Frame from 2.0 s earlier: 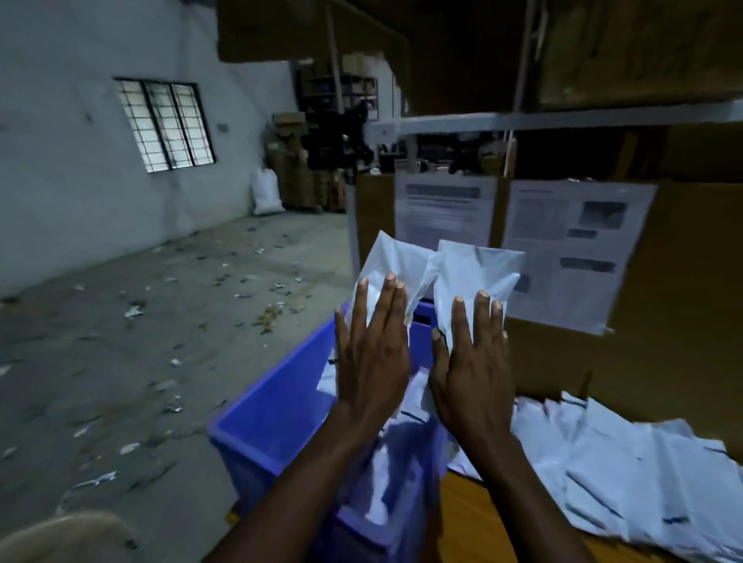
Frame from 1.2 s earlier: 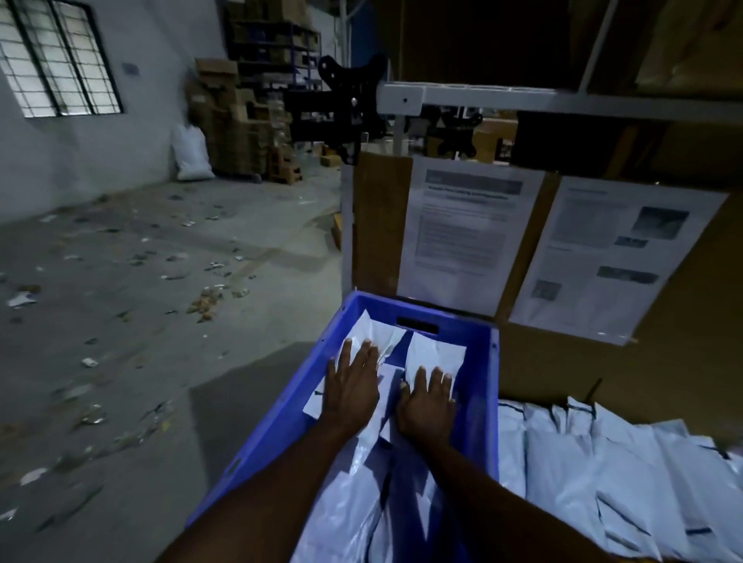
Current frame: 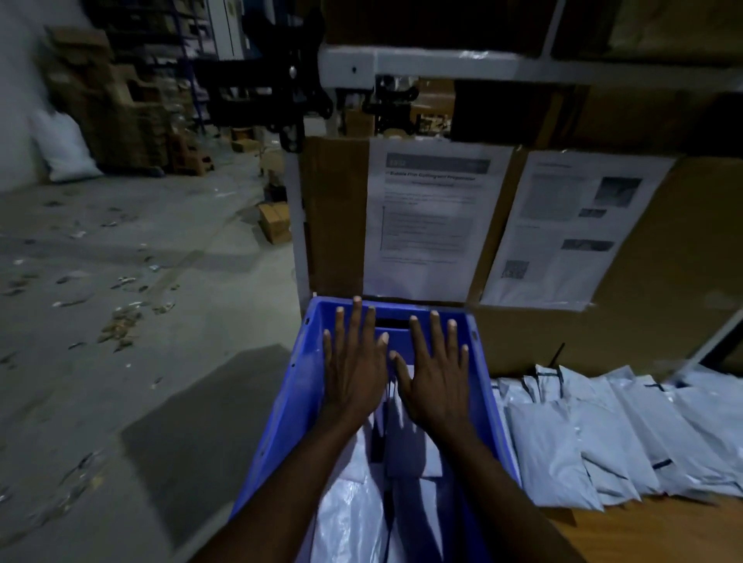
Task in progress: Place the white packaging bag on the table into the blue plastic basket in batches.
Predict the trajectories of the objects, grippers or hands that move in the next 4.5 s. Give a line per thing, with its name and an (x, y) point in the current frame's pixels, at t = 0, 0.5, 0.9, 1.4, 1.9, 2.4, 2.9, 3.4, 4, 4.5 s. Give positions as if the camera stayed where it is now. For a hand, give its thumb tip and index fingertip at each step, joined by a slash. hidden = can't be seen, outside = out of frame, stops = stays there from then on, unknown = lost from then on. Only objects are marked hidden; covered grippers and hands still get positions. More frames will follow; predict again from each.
white packaging bag: hidden hidden hidden hidden (630, 424) (630, 424) (630, 424) (621, 421) (695, 387) (700, 336)
white packaging bag: hidden hidden hidden hidden (674, 423) (674, 423) (674, 423) (683, 426) outside (734, 312)
left hand: (381, 339)/(367, 311) (560, 335)/(526, 278) outside (700, 407)/(657, 367) (630, 431)/(601, 402) (611, 427)/(587, 397) (617, 427)/(587, 401) (603, 431)/(596, 397) (676, 383)/(652, 350) (670, 337)/(647, 292)
right hand: (396, 353)/(417, 320) (579, 357)/(599, 303) outside outside (658, 432)/(649, 405) (664, 431)/(651, 410) (671, 443)/(661, 421) (680, 449)/(668, 428) outside/(740, 359) (718, 345)/(715, 306)

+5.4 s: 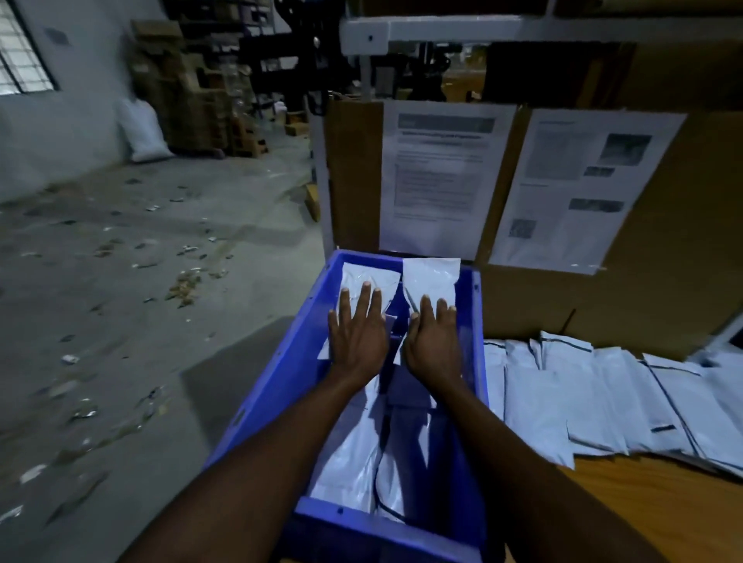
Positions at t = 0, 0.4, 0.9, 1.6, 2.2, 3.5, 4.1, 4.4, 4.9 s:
white packaging bag: (362, 316) (364, 335) (361, 347) stops
white packaging bag: (431, 309) (419, 341) (416, 358) (416, 358) (416, 358) hidden hidden hidden hidden
white bag with black stripe: (572, 383) (572, 383) (572, 383) (572, 383) (572, 383) (572, 383) (597, 388) (610, 381) (642, 319)
white bag with black stripe: (691, 404) (691, 404) (691, 404) (691, 404) (691, 404) (691, 404) (689, 407) (697, 395) (688, 334)
left hand: (379, 319)/(373, 296) (376, 341)/(378, 325) (381, 351)/(376, 336) (384, 313)/(376, 288) (552, 301)/(532, 260) (607, 398)/(584, 372) (608, 406)/(609, 374) (617, 398)/(615, 368) (641, 341)/(642, 304)
right hand: (419, 315)/(430, 299) (404, 356)/(410, 356) (398, 366)/(417, 364) (404, 314)/(424, 292) (571, 311)/(594, 277) (678, 400)/(678, 384) (688, 398)/(677, 391) (695, 393)/(692, 380) (687, 339)/(688, 317)

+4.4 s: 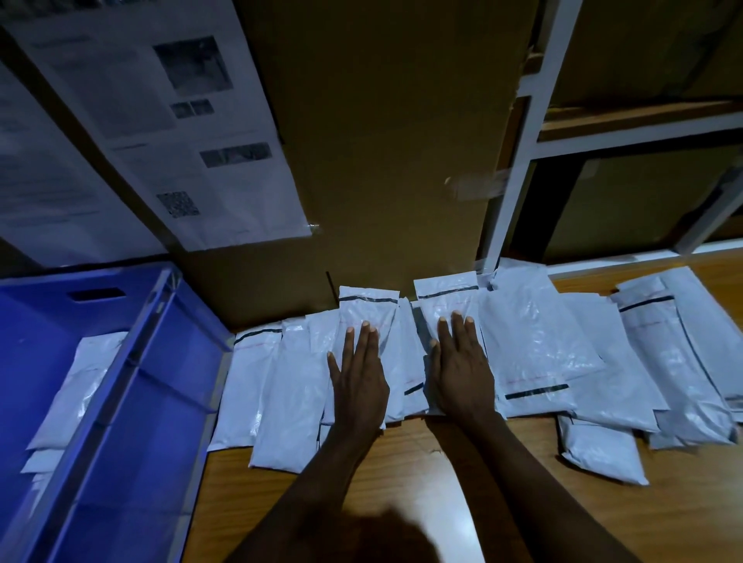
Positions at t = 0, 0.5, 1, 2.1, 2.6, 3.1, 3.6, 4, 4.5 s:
white bag with black stripe: (365, 348) (300, 303) outside (72, 375) (68, 394) stops
white bag with black stripe: (453, 337) (388, 294) (39, 267) (162, 358) (182, 380) (182, 380) (182, 380) hidden hidden
left hand: (372, 366)/(371, 331) (309, 329)/(308, 280) outside (90, 402)/(101, 376) (102, 382)/(102, 353) (76, 366)/(75, 336) outside outside (292, 295)/(267, 245)
right hand: (431, 345)/(444, 323) (362, 311)/(374, 277) outside/(2, 256) (114, 378)/(151, 371) (125, 393)/(156, 364) (73, 372)/(119, 338) outside outside/(38, 239) (350, 298)/(372, 246)

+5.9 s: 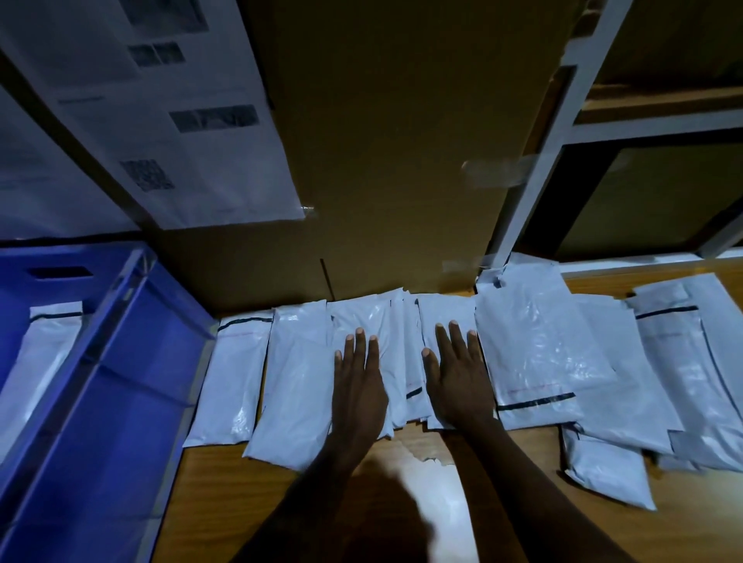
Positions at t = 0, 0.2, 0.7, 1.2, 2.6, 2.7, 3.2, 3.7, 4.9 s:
white packaging bag: (363, 354) (378, 356) (396, 346) (368, 320) outside (24, 368) (14, 389) stops
white packaging bag: (447, 354) (446, 356) (457, 355) (441, 323) (49, 350) (75, 346) (112, 382) stops
left hand: (379, 389)/(373, 345) (383, 377)/(386, 344) (408, 372)/(402, 325) (369, 336)/(373, 288) (1, 388)/(27, 353) (17, 391)/(47, 363) (63, 379)/(53, 343) outside (329, 381)/(309, 330)
right hand: (428, 350)/(441, 327) (433, 353)/(440, 330) (445, 353)/(453, 329) (421, 321)/(436, 288) (21, 335)/(78, 315) (56, 345)/(99, 329) (84, 389)/(126, 353) outside/(26, 305) (381, 369)/(405, 314)

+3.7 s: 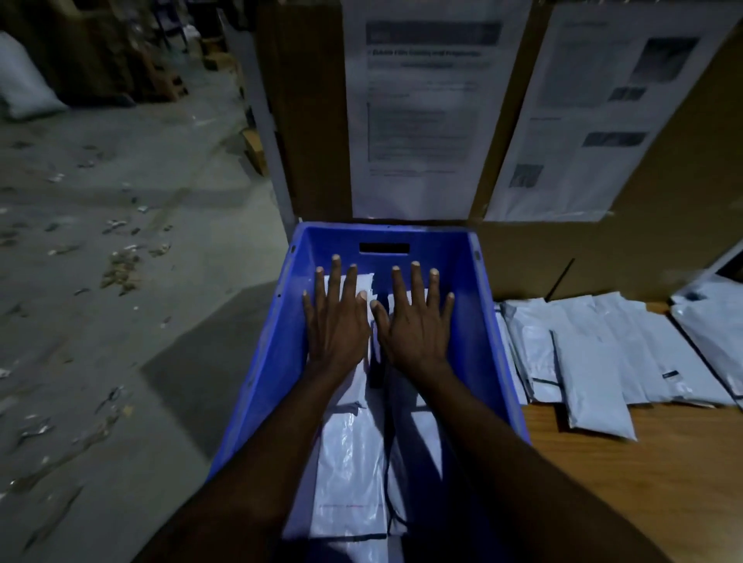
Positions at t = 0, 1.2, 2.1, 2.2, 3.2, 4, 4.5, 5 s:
white packaging bag: (592, 381) (592, 381) (592, 381) (601, 378) outside (574, 331) (360, 384) (354, 433)
white packaging bag: (687, 358) (687, 358) (687, 358) (673, 354) outside (667, 292) (437, 376) (418, 433)
left hand: (360, 296)/(349, 267) (703, 338)/(660, 302) (601, 383)/(585, 350) (603, 381)/(586, 349) outside/(717, 242) (586, 322)/(546, 245) (379, 362)/(364, 318) (361, 399)/(354, 371)
right hand: (378, 302)/(400, 268) outside/(740, 296) (670, 353)/(665, 332) (676, 354)/(666, 334) outside (663, 324)/(659, 260) (428, 381)/(430, 348) (397, 443)/(413, 434)

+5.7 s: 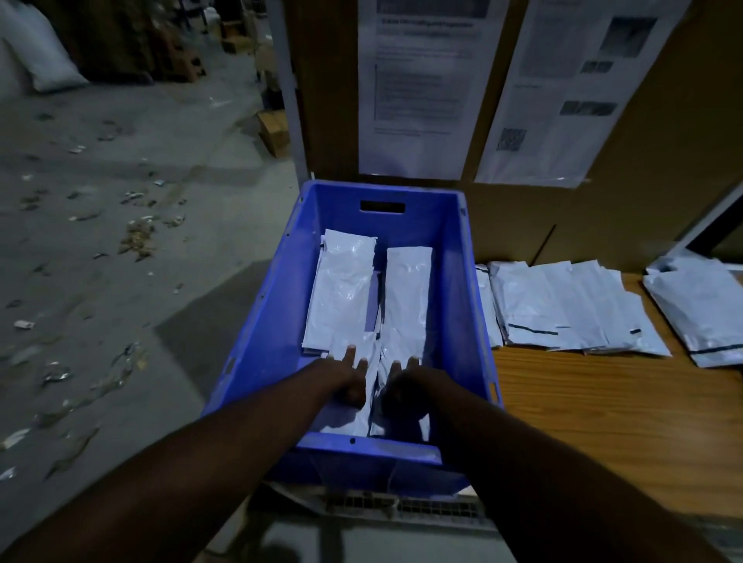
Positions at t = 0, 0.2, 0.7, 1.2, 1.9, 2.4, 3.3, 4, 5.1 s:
white packaging bag: hidden hidden hidden hidden (581, 299) (589, 306) (591, 313) (615, 260) (343, 253)
white bag with black stripe: hidden hidden (701, 331) (701, 331) (701, 331) (688, 319) (699, 321) (713, 264) (413, 246)
left hand: (357, 400)/(360, 356) (365, 384)/(360, 344) (438, 268)/(420, 225) (636, 247)/(609, 215) (632, 311)/(601, 287) (640, 312)/(616, 295) (619, 308)/(592, 300) (633, 260)/(620, 234) (354, 255)/(355, 225)
right hand: (380, 397)/(400, 358) (384, 386)/(397, 353) (458, 284)/(493, 228) (647, 248)/(670, 207) (674, 314)/(679, 296) (682, 318)/(676, 306) (692, 323)/(685, 306) (693, 267)/(693, 243) (399, 249)/(406, 233)

